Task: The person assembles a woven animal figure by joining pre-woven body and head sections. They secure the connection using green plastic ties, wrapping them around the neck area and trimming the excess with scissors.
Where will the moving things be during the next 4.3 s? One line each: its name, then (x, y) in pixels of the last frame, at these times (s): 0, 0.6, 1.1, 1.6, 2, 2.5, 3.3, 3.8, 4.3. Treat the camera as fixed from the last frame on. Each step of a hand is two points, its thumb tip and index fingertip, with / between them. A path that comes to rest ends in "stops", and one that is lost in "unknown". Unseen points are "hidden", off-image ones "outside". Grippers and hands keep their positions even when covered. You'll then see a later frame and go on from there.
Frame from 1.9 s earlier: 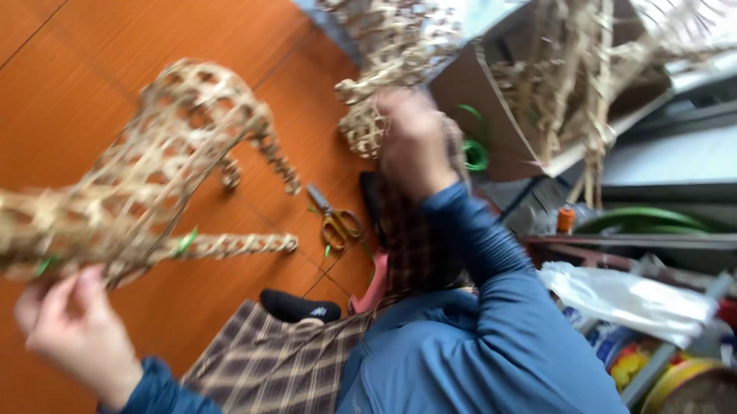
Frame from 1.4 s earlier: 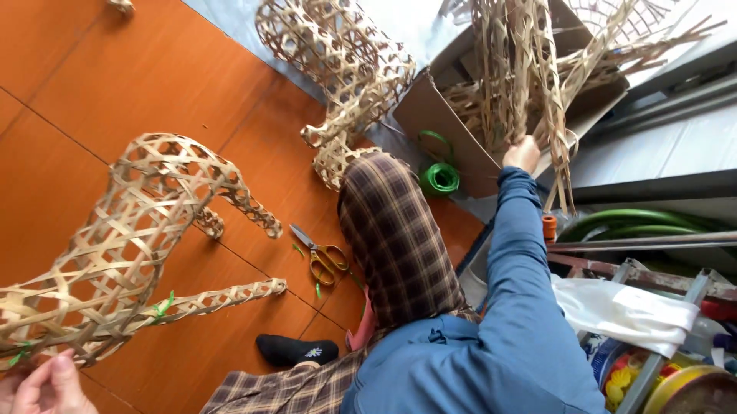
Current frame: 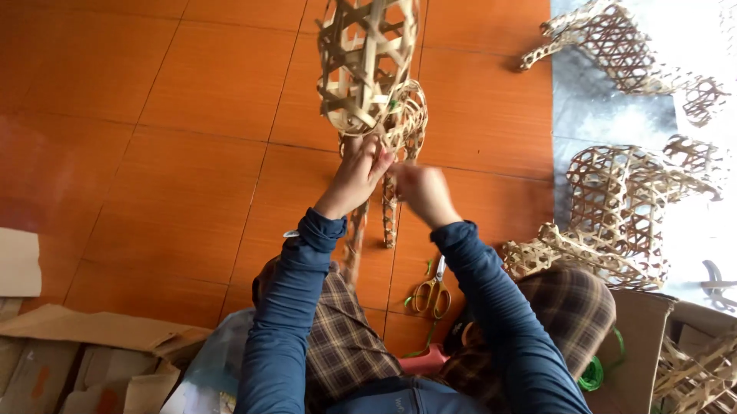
woven bamboo animal figure: (378, 103) (440, 101) (485, 125) (476, 126) (470, 135) (471, 143) (466, 142) (466, 145) (468, 135)
narrow woven bamboo leg piece: (356, 224) (369, 201) (365, 211) (361, 220) (359, 226) (349, 230) (366, 217) (378, 208) (407, 163)
left hand: (394, 158)/(385, 148) (382, 141)/(383, 144) (406, 168)/(406, 141) (420, 164)/(412, 156) (413, 177)/(400, 174) (411, 182)/(416, 161) (417, 187)/(416, 164) (425, 177)/(412, 169) (427, 180)/(422, 191)
right hand: (387, 181)/(391, 176) (450, 134)/(467, 104) (494, 155)/(504, 134) (469, 184)/(469, 174) (473, 176)/(465, 173) (482, 169)/(484, 169) (480, 164)/(507, 143) (478, 168)/(496, 146) (483, 171)/(502, 149)

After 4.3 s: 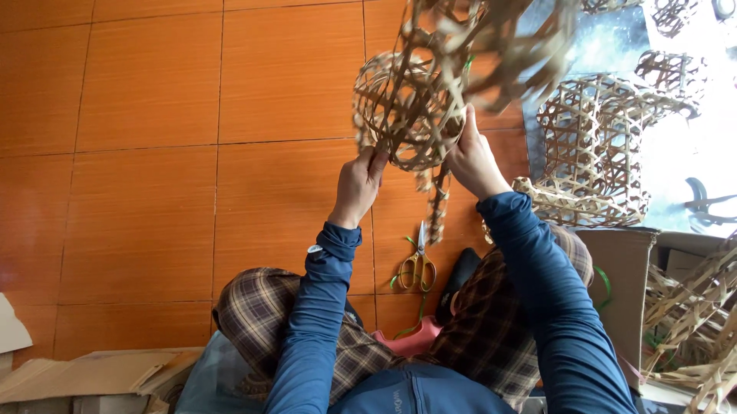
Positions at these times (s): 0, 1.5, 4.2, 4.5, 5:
woven bamboo animal figure: (420, 98) (411, 108) (453, 152) (336, 140) (319, 93)
narrow woven bamboo leg piece: (363, 140) (363, 160) (381, 174) (346, 190) (345, 193)
left hand: (385, 155)/(385, 166) (353, 128)/(369, 136) (363, 126)/(377, 131) (334, 131)/(339, 145) (309, 136)/(329, 134)
right hand: (442, 133)/(459, 106) (427, 182)/(428, 179) unknown

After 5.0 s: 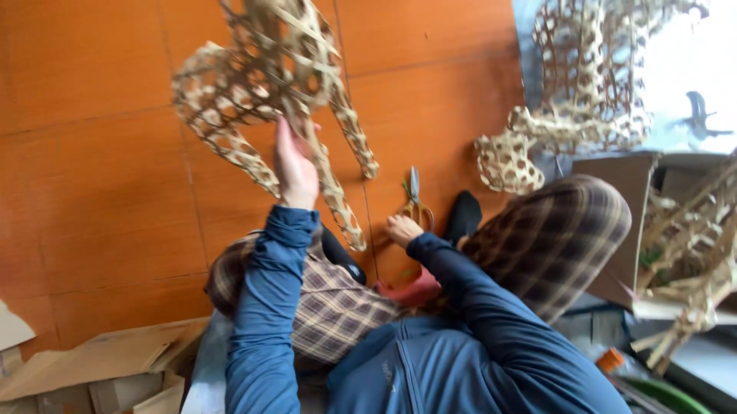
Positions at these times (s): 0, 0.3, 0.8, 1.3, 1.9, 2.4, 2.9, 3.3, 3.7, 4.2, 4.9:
woven bamboo animal figure: (282, 69) (275, 67) (283, 85) (291, 83) (312, 84) (328, 91) (328, 96) (328, 101) (331, 99) (341, 93) (327, 103)
narrow woven bamboo leg piece: (327, 178) (327, 181) (330, 188) (337, 188) (343, 206) (351, 216) (353, 220) (353, 222) (363, 221) (360, 220) (355, 225)
green plastic tie: hidden hidden hidden hidden hidden (358, 164) (353, 151) (383, 200) (395, 182) (393, 186) (358, 159)
left hand: (279, 121)/(301, 115) (284, 121)/(305, 111) (291, 131)/(314, 120) (300, 129)/(319, 118) (316, 147)/(329, 135) (326, 152)/(334, 142) (329, 159)/(344, 149) (330, 158)/(342, 152) (338, 162)/(340, 158) (340, 159)/(342, 153) (319, 153)/(322, 163)
right hand: (391, 232)/(392, 232) (390, 235)/(388, 230) (409, 212)/(411, 213) (405, 228)/(406, 231) (374, 151)/(377, 149) (371, 159)/(368, 156) (367, 148)/(369, 137) (359, 146)/(360, 134) (360, 155)/(360, 158) (360, 152)/(357, 158) (365, 165)/(354, 140)

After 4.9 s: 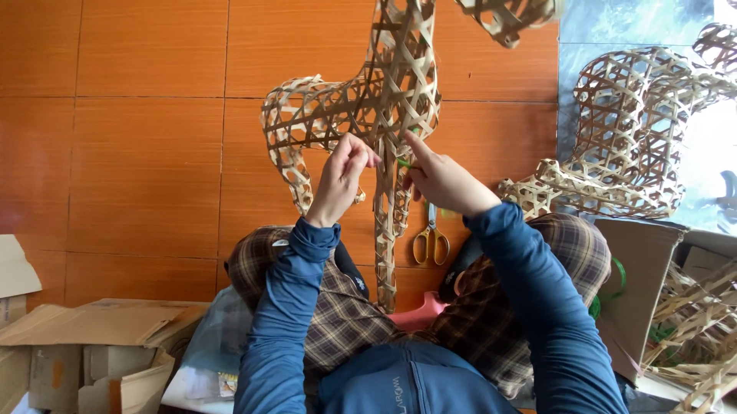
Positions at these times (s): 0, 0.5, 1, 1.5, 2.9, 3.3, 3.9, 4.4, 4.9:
woven bamboo animal figure: (382, 103) (385, 111) (386, 104) (393, 106) (403, 116) (411, 119) stops
narrow woven bamboo leg piece: (385, 230) (390, 239) (390, 239) (396, 249) stops
green plastic tie: (405, 163) (447, 240) (335, 188) (379, 207) (367, 200) (375, 205) (441, 121) (398, 136) (411, 135)
left hand: (365, 151)/(366, 161) (396, 171)/(390, 165) (398, 166)/(394, 160) (398, 164)/(391, 167) (397, 165)/(397, 157) (387, 169)/(391, 165) (398, 171)/(398, 165) (393, 161)/(392, 152) (390, 161)/(384, 148)
right hand: (407, 172)/(400, 145) (402, 167)/(404, 172) (405, 166)/(397, 152) (403, 170)/(400, 160) (402, 169)/(403, 168) (398, 181)/(405, 170) (407, 173)/(391, 148) (402, 181)/(396, 170) (397, 164)/(402, 166)

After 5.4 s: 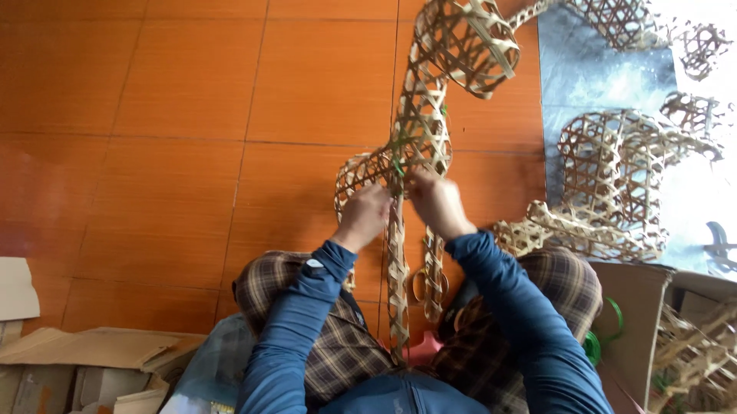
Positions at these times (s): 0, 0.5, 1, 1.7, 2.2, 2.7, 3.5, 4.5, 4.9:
woven bamboo animal figure: (409, 149) (384, 140) (354, 122) (337, 85) (342, 96) (351, 101) (371, 124) (371, 119) (368, 117)
yellow-handled scissors: (431, 277) (431, 277) (424, 257) (420, 251) (389, 196) (426, 250) (425, 281) stops
narrow woven bamboo leg piece: (397, 276) (399, 262) (373, 186) (370, 177) (370, 182) (379, 184) (401, 191) (398, 205) (397, 205)
green plastic tie: (397, 164) (386, 207) (372, 187) (364, 172) (355, 204) (357, 206) (417, 180) (401, 192) (399, 191)
left hand: (387, 201)/(387, 199) (393, 217)/(397, 214) (372, 181)/(368, 172) (358, 151)/(351, 163) (350, 166)/(350, 179) (355, 174)/(354, 185) (398, 193)/(400, 199) (385, 151)/(377, 147) (382, 145)/(392, 150)
right hand: (404, 190)/(402, 186) (389, 213)/(380, 201) (421, 269)/(422, 268) (409, 245)/(415, 246) (383, 192)/(379, 202) (414, 250)/(425, 251) (404, 197)/(413, 185) (390, 201)/(400, 202) (391, 202)/(402, 200)

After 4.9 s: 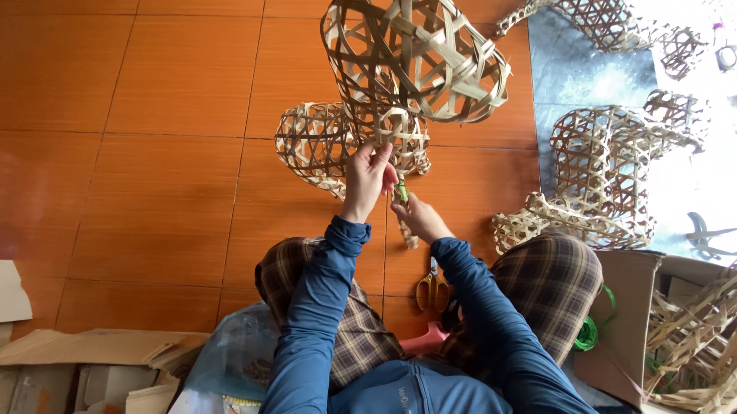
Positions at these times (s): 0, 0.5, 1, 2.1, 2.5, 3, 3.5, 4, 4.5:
woven bamboo animal figure: (371, 121) (382, 121) (383, 122) (378, 134) (384, 121) (382, 130) (387, 133) (378, 135) (370, 139)
narrow woven bamboo leg piece: (402, 207) (410, 217) (419, 230) (415, 201) (405, 203) (422, 215) (425, 225) (429, 232) (424, 234)
green plastic tie: (402, 193) (398, 174) (408, 168) (457, 190) (473, 198) (419, 157) (395, 154) (378, 152) (378, 163)
left hand: (387, 147)/(397, 152) (396, 150)/(398, 159) (400, 151)/(406, 159) (395, 146)/(411, 144) (385, 142)/(401, 141) (395, 157)/(409, 159) (392, 164)/(405, 176) (374, 164)/(370, 161) (371, 162)/(365, 158)
right hand: (395, 204)/(405, 202) (393, 177)/(413, 138) (399, 174)/(410, 136) (404, 219)/(408, 212) (431, 186)/(435, 188) (425, 169)/(428, 165) (404, 159)/(392, 161) (400, 165)/(387, 152) (395, 167)/(382, 155)

